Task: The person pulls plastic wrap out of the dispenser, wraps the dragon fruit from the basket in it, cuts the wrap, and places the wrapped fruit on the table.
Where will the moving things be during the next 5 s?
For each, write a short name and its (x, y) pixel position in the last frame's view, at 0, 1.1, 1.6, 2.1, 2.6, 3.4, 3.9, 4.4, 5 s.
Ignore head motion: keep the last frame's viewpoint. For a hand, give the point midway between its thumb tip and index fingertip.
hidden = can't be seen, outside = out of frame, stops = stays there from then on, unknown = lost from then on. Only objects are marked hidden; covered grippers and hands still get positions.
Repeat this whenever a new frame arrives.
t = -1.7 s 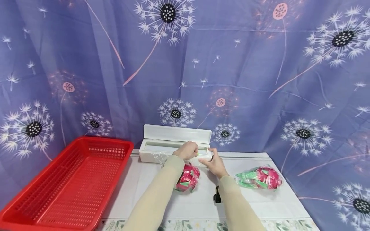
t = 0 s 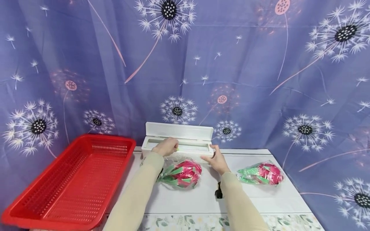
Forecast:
sheet of clear plastic wrap: (182, 165) (182, 165) (182, 165) (183, 164) (183, 167) (184, 172) (185, 174) (187, 175) (190, 174)
small green slide cutter: (175, 150) (145, 147) stops
left hand: (176, 150) (146, 145) (145, 144) (161, 154) (166, 155) (169, 171) (174, 189) (185, 169) (192, 169)
right hand: (206, 151) (208, 150) (208, 151) (215, 153) (205, 159) (207, 166) (208, 169) (206, 170) (207, 175)

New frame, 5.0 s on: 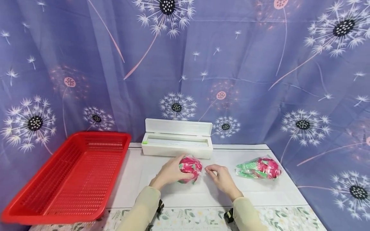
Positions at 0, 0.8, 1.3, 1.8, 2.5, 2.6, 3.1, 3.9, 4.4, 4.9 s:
sheet of clear plastic wrap: (190, 169) (189, 170) (186, 169) (186, 170) (186, 170) (185, 169) (186, 170) (181, 170) stops
left hand: (192, 164) (191, 164) (191, 164) (190, 164) (182, 168) (183, 169) (180, 168) (167, 178) (160, 178) (160, 175)
right hand: (207, 170) (202, 170) (191, 151) (194, 154) (204, 160) (202, 159) (201, 158) (195, 155) stops

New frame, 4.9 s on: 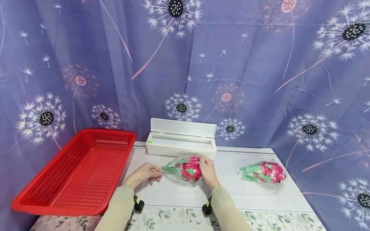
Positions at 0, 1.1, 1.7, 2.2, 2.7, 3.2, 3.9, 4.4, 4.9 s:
left hand: (164, 174) (166, 165) (164, 165) (182, 163) (182, 166) (178, 170) (176, 166) (177, 169) (174, 171)
right hand: (200, 157) (199, 159) (203, 158) (201, 170) (205, 166) (199, 155) (205, 157) (198, 157) (203, 160)

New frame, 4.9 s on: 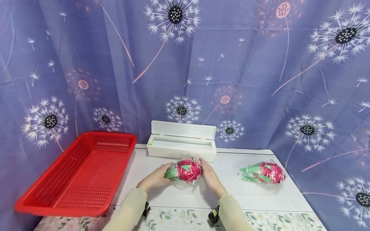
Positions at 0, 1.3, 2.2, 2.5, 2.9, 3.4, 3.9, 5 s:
sheet of clear plastic wrap: (186, 173) (188, 172) (190, 172) (190, 172) (190, 171) (186, 172) (190, 171) (193, 173)
left hand: (174, 172) (176, 171) (193, 165) (192, 164) (191, 163) (190, 164) (190, 162) (201, 165)
right hand: (203, 161) (203, 173) (205, 173) (205, 170) (205, 160) (200, 158) (208, 164) (203, 172)

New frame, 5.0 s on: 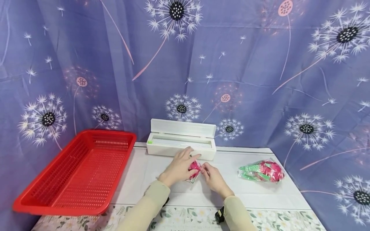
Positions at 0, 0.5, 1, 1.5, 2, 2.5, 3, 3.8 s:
left hand: (201, 164) (205, 170) (204, 167) (205, 169) (203, 166) (204, 170) (203, 171) unknown

